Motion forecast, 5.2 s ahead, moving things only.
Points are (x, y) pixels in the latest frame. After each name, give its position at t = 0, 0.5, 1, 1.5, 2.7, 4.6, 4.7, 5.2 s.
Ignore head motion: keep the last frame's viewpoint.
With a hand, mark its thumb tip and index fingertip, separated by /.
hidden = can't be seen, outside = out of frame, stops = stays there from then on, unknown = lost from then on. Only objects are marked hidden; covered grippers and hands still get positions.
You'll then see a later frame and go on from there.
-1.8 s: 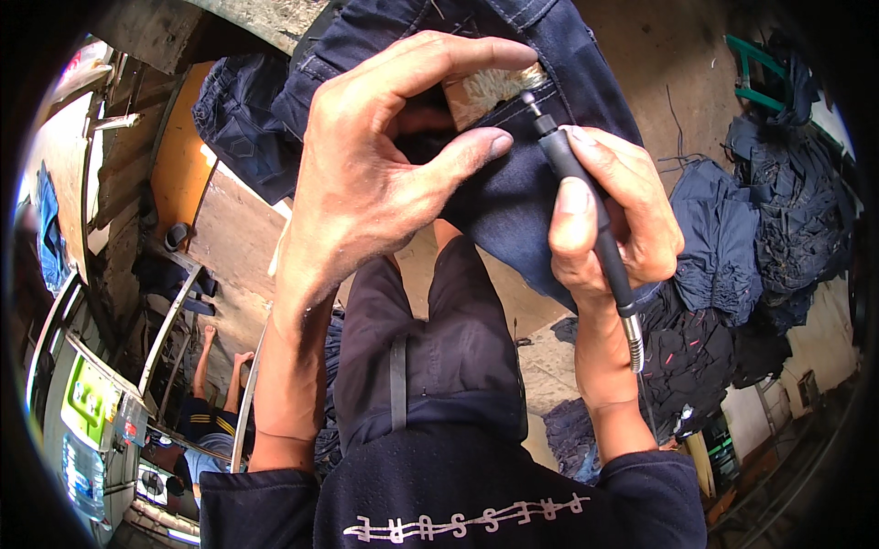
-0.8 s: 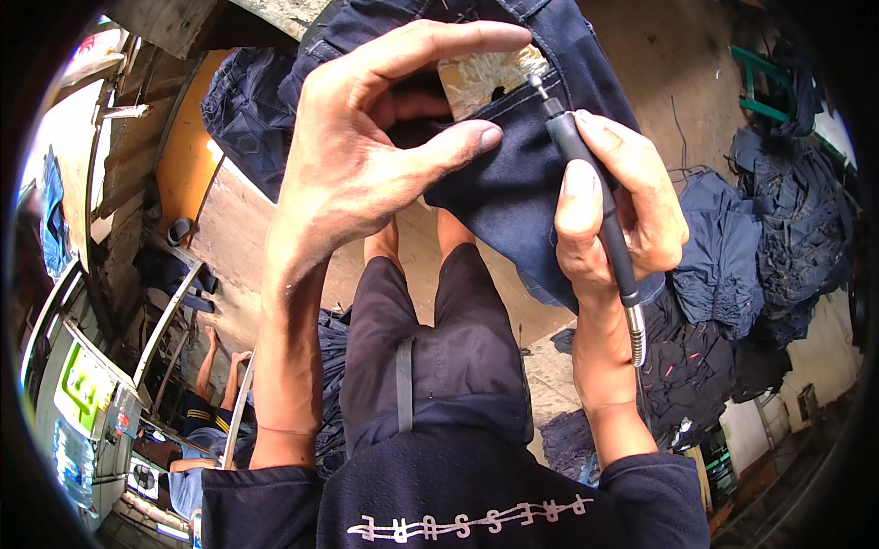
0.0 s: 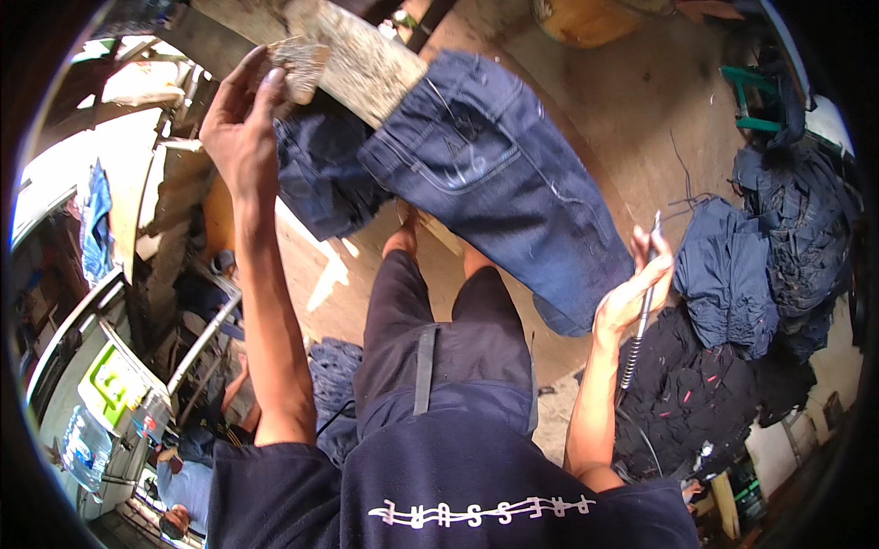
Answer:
black rotary grinder handpiece: (648, 281) (621, 310) (615, 286) (636, 233) (583, 313) (601, 296) stops
small worn wooden block: (299, 66) outside outside outside hidden hidden hidden hidden
dark blue denim shorts: (501, 185) (525, 195) (484, 161) (453, 139) (509, 205) stops
left hand: (278, 72)/(263, 50) (285, 12)/outside (353, 89)/(346, 76) (563, 229)/(582, 164) (598, 175)/(599, 162) (600, 165)/(601, 151) stops
right hand: (670, 259)/(656, 232) (606, 250)/(643, 253) (584, 241)/(625, 231) (617, 174)/(621, 166) (566, 297)/(563, 282) (584, 280)/(585, 262) (579, 283)/(581, 266) (584, 277)/(585, 261)

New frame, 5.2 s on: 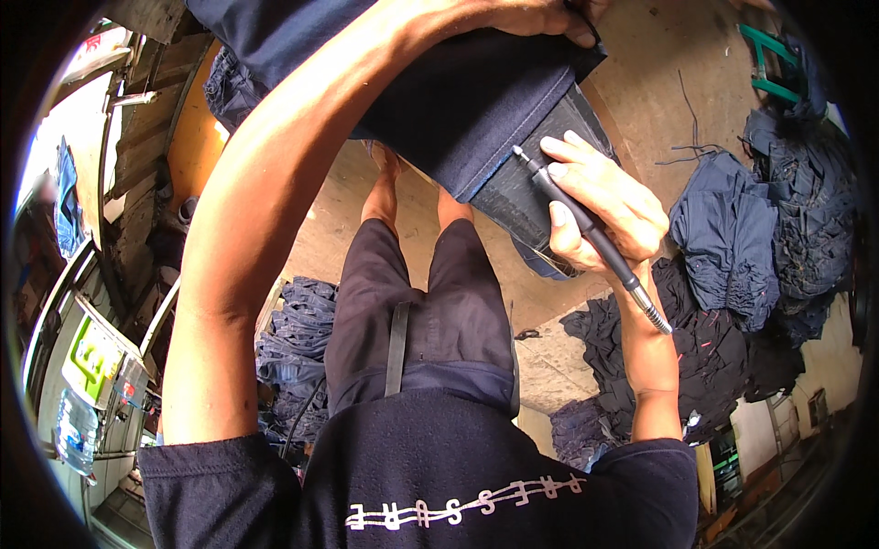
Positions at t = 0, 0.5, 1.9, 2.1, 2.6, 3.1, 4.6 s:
black rotary grinder handpiece: (585, 220) (645, 205) (556, 270) (550, 275) (551, 273) (561, 263) (584, 214)
dark blue denim shorts: (439, 85) (394, 64) (403, 72) (404, 73) (405, 80) (406, 76) (393, 36)
left hand: (582, 37)/(582, 18) (548, 5)/outside (459, 179)/(457, 156) (459, 176)/(455, 160) (457, 174)/(452, 157) (453, 174)/(450, 153) (451, 169)/(451, 155)
right hand: (558, 194)/(558, 168) (624, 176)/(638, 137) (542, 233)/(547, 201) (530, 245)/(528, 222) (529, 244)/(527, 219) (544, 232)/(545, 206) (546, 176)/(556, 170)

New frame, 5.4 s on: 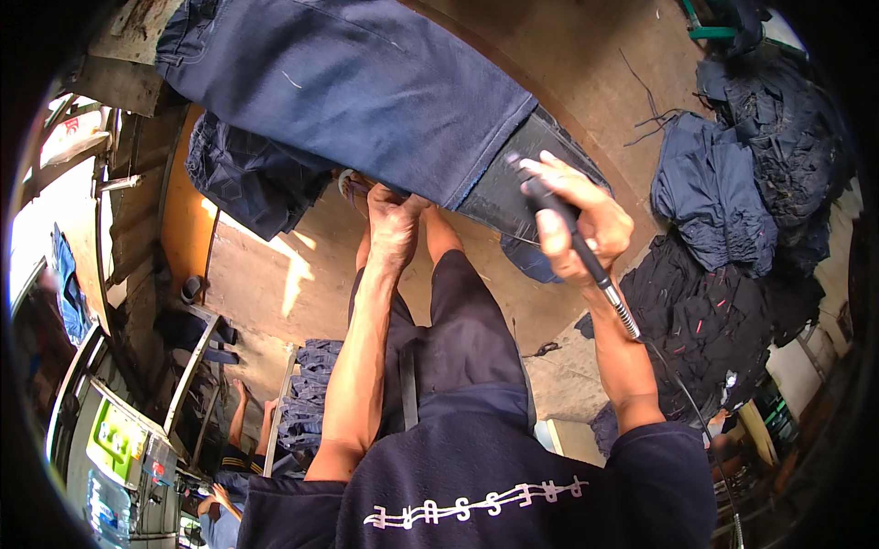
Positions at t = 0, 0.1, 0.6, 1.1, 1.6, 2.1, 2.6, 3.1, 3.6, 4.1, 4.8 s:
black rotary grinder handpiece: (570, 228) (561, 232) (557, 228) (561, 216) (557, 227) (552, 231) (608, 204) (525, 131) (598, 181) (726, 156) (429, 167)
dark blue denim shorts: (350, 89) (353, 92) (352, 96) (347, 96) (348, 99) (348, 101) (340, 76) (331, 55) (398, 96) (612, 156) (392, 80)
left hand: (431, 189)/(425, 175) (429, 190)/(424, 177) (427, 192)/(418, 173) (429, 194)/(420, 175) (430, 194)/(420, 168) (431, 190)/(423, 170) (423, 189)/(415, 162) (220, 64)/(200, 57) (228, 99)/(201, 79) (525, 73)/(476, 53) (352, 47)/outside
right hand: (548, 200)/(549, 170) (534, 205)/(533, 178) (527, 202)/(524, 177) (535, 188)/(536, 158) (528, 202)/(527, 177) (523, 209)/(518, 184) (590, 161)/(589, 132) (484, 93)/(515, 77) (579, 145)/(585, 142) (732, 124)/(736, 121) (375, 142)/(421, 111)

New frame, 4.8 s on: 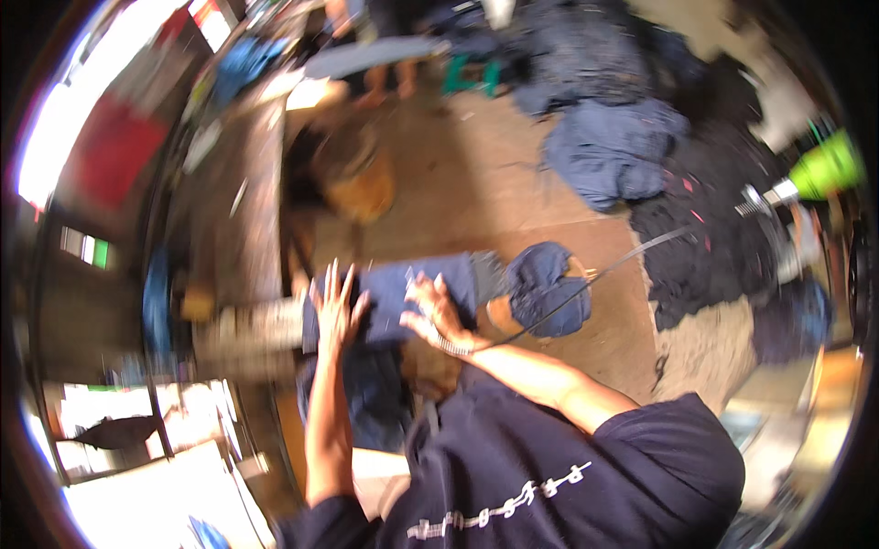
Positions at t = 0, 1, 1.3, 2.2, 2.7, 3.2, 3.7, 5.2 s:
black rotary grinder handpiece: (429, 313) (426, 278) (422, 277) (425, 277) (429, 275) (375, 315) (371, 324) (370, 321)
small worn wooden block: hidden hidden (227, 323) (338, 319) (334, 318) (338, 322) stops
dark blue denim shorts: (391, 296) (371, 311) (381, 307) (385, 302) (380, 303) (356, 300) (345, 305) (347, 311)
left hand: (369, 296)/(351, 268) (234, 332)/(218, 336) (231, 321)/(217, 322) (332, 315)/(329, 310) (335, 319)/(326, 318) (341, 335)/(329, 314) stops
right hand: (404, 320)/(408, 298) (398, 278)/(404, 262) (397, 279)/(405, 262) (396, 279)/(403, 263) (401, 277)/(403, 266) (362, 320)/(351, 314) (364, 328)/(354, 322) (366, 320)/(353, 314)

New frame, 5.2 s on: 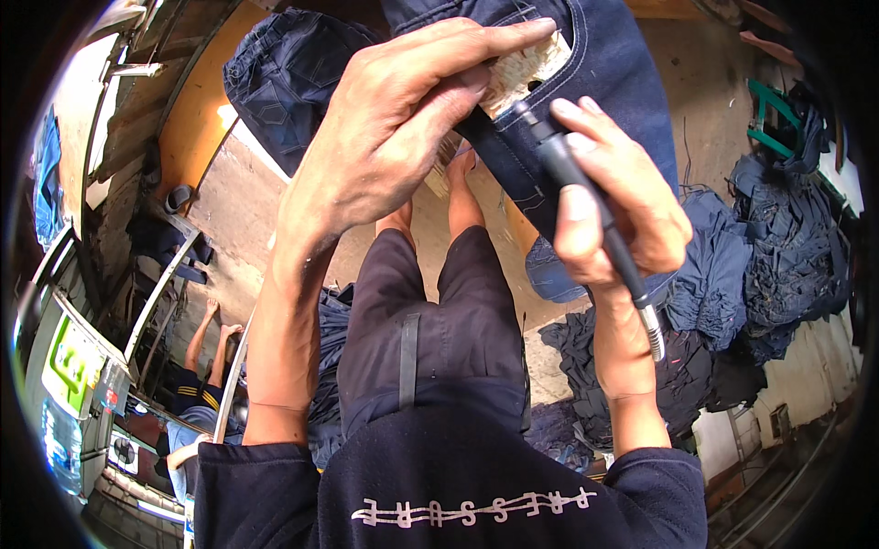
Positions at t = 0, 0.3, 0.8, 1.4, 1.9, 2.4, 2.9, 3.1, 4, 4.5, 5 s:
black rotary grinder handpiece: (591, 203) (632, 155) (584, 179) (587, 175) (584, 178) (642, 148) (621, 154) (621, 149) (635, 151) (642, 151) (648, 156)
small worn wooden block: (525, 69) (527, 47) (525, 48) (520, 52) (521, 54) (532, 51) stops
dark blue denim shorts: (591, 96) (565, 123) (589, 70) (581, 69) (582, 70) (567, 123) (562, 120) (557, 121) (565, 123) (565, 129) (570, 129)
left hand: (475, 90)/(539, 28) (478, 43)/(504, 26) (482, 71)/(508, 30) (475, 70)/(510, 35) (472, 71)/(508, 35) (490, 63)/(506, 27) (494, 58)/(499, 25) (495, 57)/(500, 27) (529, 102)/(511, 14) (526, 103)/(512, 21) (545, 87)/outside
right hand: (586, 176)/(588, 122) (620, 133)/(617, 84) (572, 159)/(567, 113) (571, 160)/(565, 111) (569, 157)/(566, 109) (630, 129)/(621, 80) (602, 133)/(602, 87) (601, 135)/(602, 90) (601, 125)/(601, 87) (603, 118)/(608, 83) (618, 127)/(622, 89)

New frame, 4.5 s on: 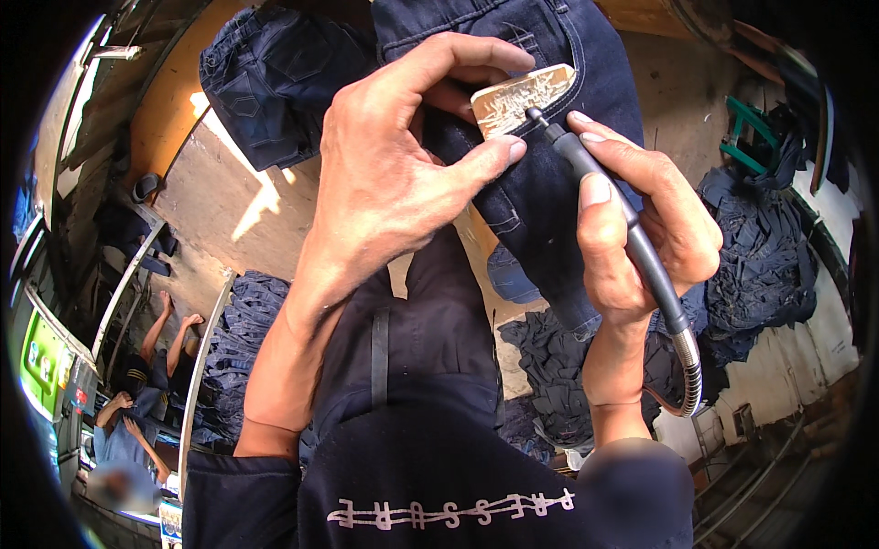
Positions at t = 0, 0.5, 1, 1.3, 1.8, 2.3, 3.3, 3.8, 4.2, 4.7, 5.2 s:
black rotary grinder handpiece: (621, 211) (626, 216) (616, 216) (614, 219) (612, 217) (681, 194) (645, 224) (624, 197) (619, 189) (613, 183) (617, 180)
small worn wooden block: (519, 99) (523, 99) (517, 99) (518, 100) (517, 101) (520, 82) (535, 69) (521, 77) stops
dark blue denim shorts: (547, 178) (552, 181) (546, 188) (542, 186) (542, 185) (571, 161) (572, 183) (556, 176) (554, 174) (550, 173) (555, 179)
left hand: (511, 147)/(510, 61) (533, 134)/(513, 34) (518, 147)/(512, 63) (522, 150)/(512, 69) (518, 152)/(512, 70) (501, 78)/(491, 21) (553, 129)/(538, 60) (527, 138)/(531, 54) (528, 137)/(536, 56) (523, 139)/(515, 37) (523, 139)/(515, 36)
right hand: (587, 175)/(598, 140) (600, 185)/(611, 147) (590, 187)/(593, 143) (591, 190)/(591, 145) (593, 184)/(592, 139) (686, 179)/(684, 129) (632, 179)/(645, 141) (607, 169)/(612, 124) stops

